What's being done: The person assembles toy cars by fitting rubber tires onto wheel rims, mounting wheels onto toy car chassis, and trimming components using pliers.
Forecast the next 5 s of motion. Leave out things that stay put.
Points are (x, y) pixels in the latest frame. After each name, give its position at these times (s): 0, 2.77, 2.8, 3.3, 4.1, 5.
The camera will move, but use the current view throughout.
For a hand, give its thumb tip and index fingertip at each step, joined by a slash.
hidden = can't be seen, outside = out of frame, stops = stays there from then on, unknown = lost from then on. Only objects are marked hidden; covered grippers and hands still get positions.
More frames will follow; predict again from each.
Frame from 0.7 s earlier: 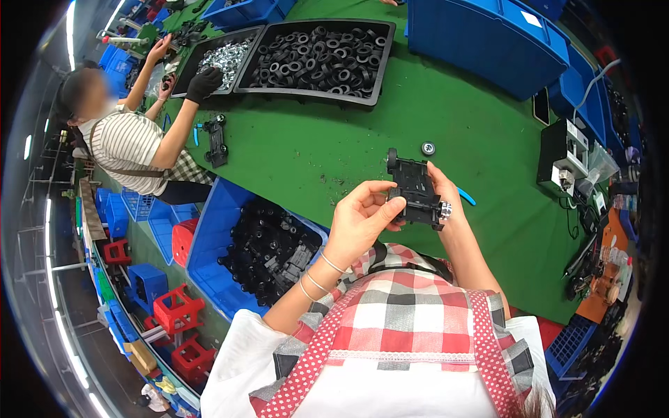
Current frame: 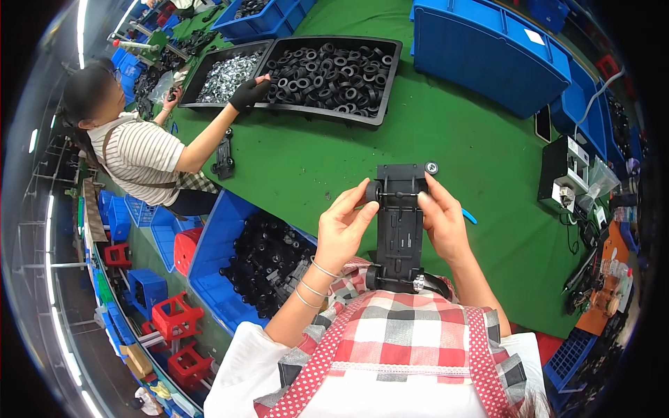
black toy car chassis: (400, 228) (445, 175) (444, 176) (449, 92) hidden outside
left hand: (376, 207)/(370, 181) (437, 199)/(438, 161) (437, 199)/(439, 163) (420, 212)/(415, 148) (429, 7)/outside outside
right hand: (419, 197)/(417, 171) (451, 153)/(432, 154) (450, 153)/(431, 154) (447, 102)/(433, 97) outside outside

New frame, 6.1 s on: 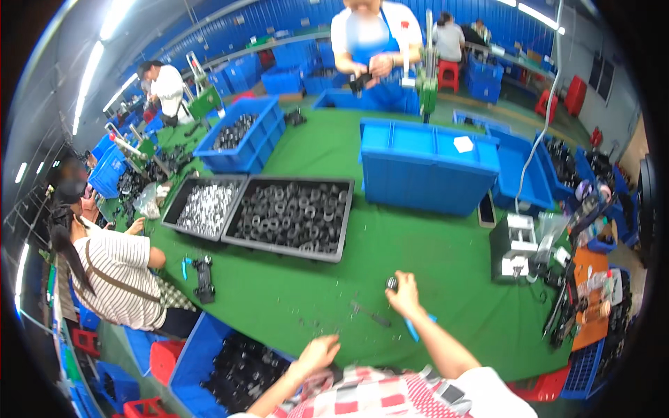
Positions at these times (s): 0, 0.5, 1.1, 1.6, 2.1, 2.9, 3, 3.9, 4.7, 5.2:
black toy wheel with chrome rim: (392, 282) (395, 248) (391, 285) (366, 344) (366, 313) (361, 315) (361, 315) (356, 322) (367, 337) (362, 333)
left hand: (338, 347)/(336, 338) (345, 329)/(345, 321) (382, 287)/(382, 269) (362, 343)/(365, 335) (360, 316)/(361, 302) (356, 317)/(361, 303) (356, 316)/(361, 302) (353, 328)/(354, 314) (364, 337)/(368, 328) (358, 334)/(363, 325)
right hand: (389, 290)/(399, 273) (391, 256)/(409, 227) (394, 294)/(404, 271) (374, 339)/(372, 332) (376, 307)/(374, 296) (373, 306)/(370, 313) (374, 305)/(370, 313) (372, 319)/(366, 308) (377, 330)/(372, 332) (371, 325)/(362, 329)

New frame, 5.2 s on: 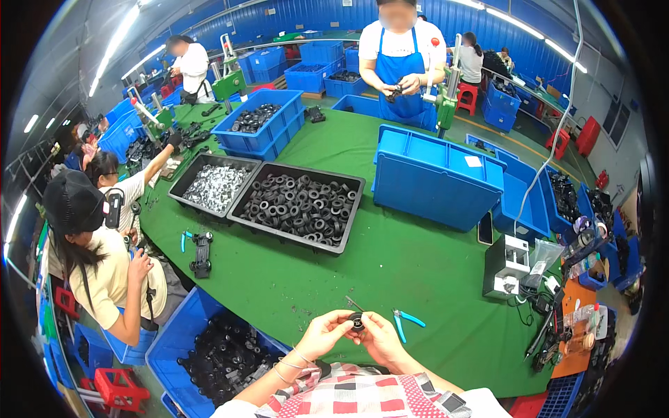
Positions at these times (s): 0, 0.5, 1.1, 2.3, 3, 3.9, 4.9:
black toy wheel with chrome rim: (356, 322) (359, 321) (365, 293) (370, 294) (371, 292) (363, 302) (348, 270)
left hand: (351, 324)/(356, 316) (353, 324)/(357, 315) (358, 295)/(361, 284) (363, 292)/(370, 286) (362, 292)/(368, 287) (357, 301)/(362, 296) (354, 195)/(343, 205)
right hand: (365, 317)/(355, 319) (368, 312)/(362, 319) (375, 283)/(365, 289) (381, 284)/(372, 291) (384, 278)/(373, 289) (370, 295)/(367, 303) (432, 305)/(431, 313)

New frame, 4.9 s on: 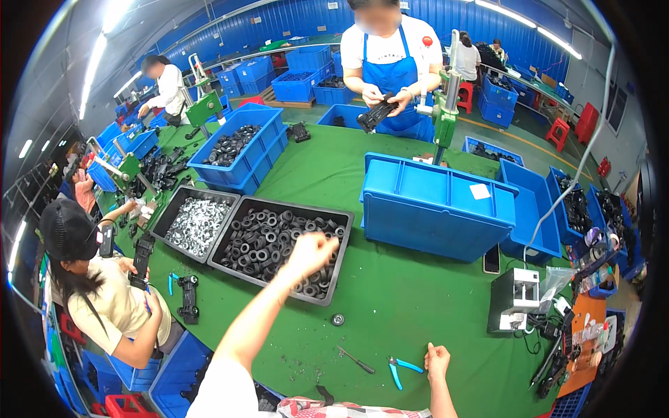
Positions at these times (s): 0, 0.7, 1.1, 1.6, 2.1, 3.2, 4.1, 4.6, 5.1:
black toy car chassis: (377, 113) (376, 117) (355, 134) (299, 236) (280, 379) (284, 372) (294, 371) stops
blue-handled cutting pliers: (400, 368) (400, 368) (400, 368) (400, 368) (399, 370) (341, 400) stops
left hand: (338, 243)/(326, 253) (367, 120)/(351, 110) (352, 136)/(343, 141) (280, 238)/(298, 235) (289, 382)/(307, 372) (321, 393)/(309, 364) (327, 399)/(325, 379) stops
right hand: (432, 344)/(431, 352) (431, 350)/(427, 363) (430, 350)/(427, 361) (420, 350)/(420, 356) (399, 379)/(408, 362) (336, 414)/(335, 398) (347, 414)/(344, 412) (348, 415)/(335, 400) (350, 415)/(347, 412)

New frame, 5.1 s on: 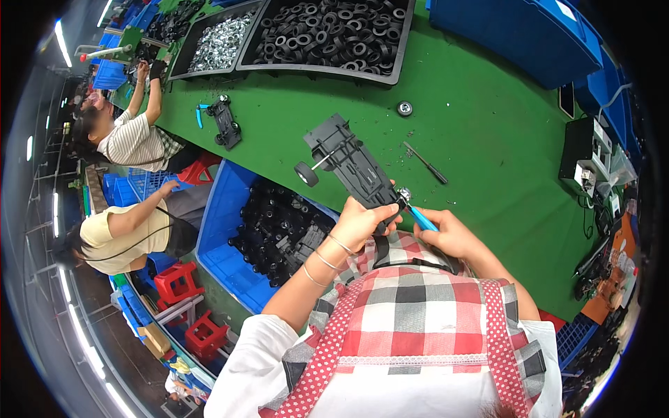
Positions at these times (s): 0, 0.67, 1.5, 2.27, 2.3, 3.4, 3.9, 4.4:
black toy car chassis: (353, 167) (327, 200) (340, 226) (339, 226) (340, 225) (347, 224) (351, 228) (350, 229)
blue-handled cutting pliers: (420, 217) (459, 160) (464, 155) stops
thin black-handled metal tool: (426, 164) (426, 164) (375, 222) hidden hidden (367, 229) (377, 229) (377, 230)
left hand: (397, 206)/(392, 185) (364, 209)/(367, 211) (371, 221)/(373, 223) (375, 222)/(375, 225) (376, 222)/(376, 226) (382, 239)/(382, 236) (386, 229)/(388, 230) (386, 226)/(389, 229)
right hand: (423, 239)/(418, 235) (447, 175)/(456, 148) (391, 229)/(390, 220) (383, 240)/(383, 231) (384, 240)/(382, 232) (382, 228)/(383, 224) (395, 236)/(394, 227) (398, 242)/(397, 232)

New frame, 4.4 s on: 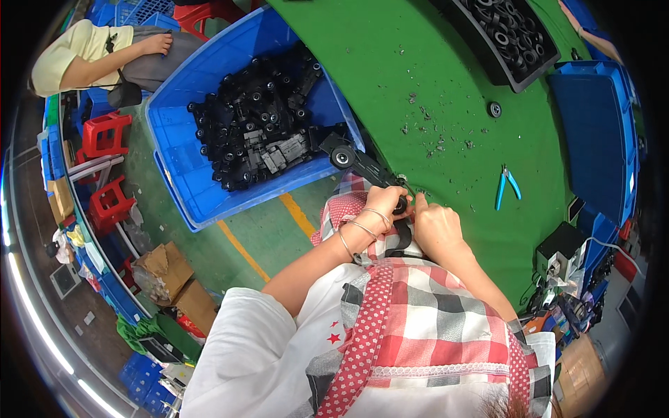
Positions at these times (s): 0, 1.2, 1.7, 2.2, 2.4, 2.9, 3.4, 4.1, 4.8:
black toy car chassis: (366, 167) (372, 162) (375, 157) (371, 153) (368, 156) (367, 163) (367, 168) (375, 154) (378, 152)
thin black-handled metal tool: (413, 191) (416, 189) (410, 187) (424, 182) (414, 191) (413, 187) (411, 188) (412, 180) (415, 180)
right hand: (420, 215)/(424, 205) (425, 214)/(426, 206) (417, 207)/(419, 199) (435, 188)/(430, 183) (424, 210)/(421, 199) (419, 207)/(422, 198) (418, 210)/(420, 199) (421, 193)/(421, 192) (428, 183)/(424, 178)

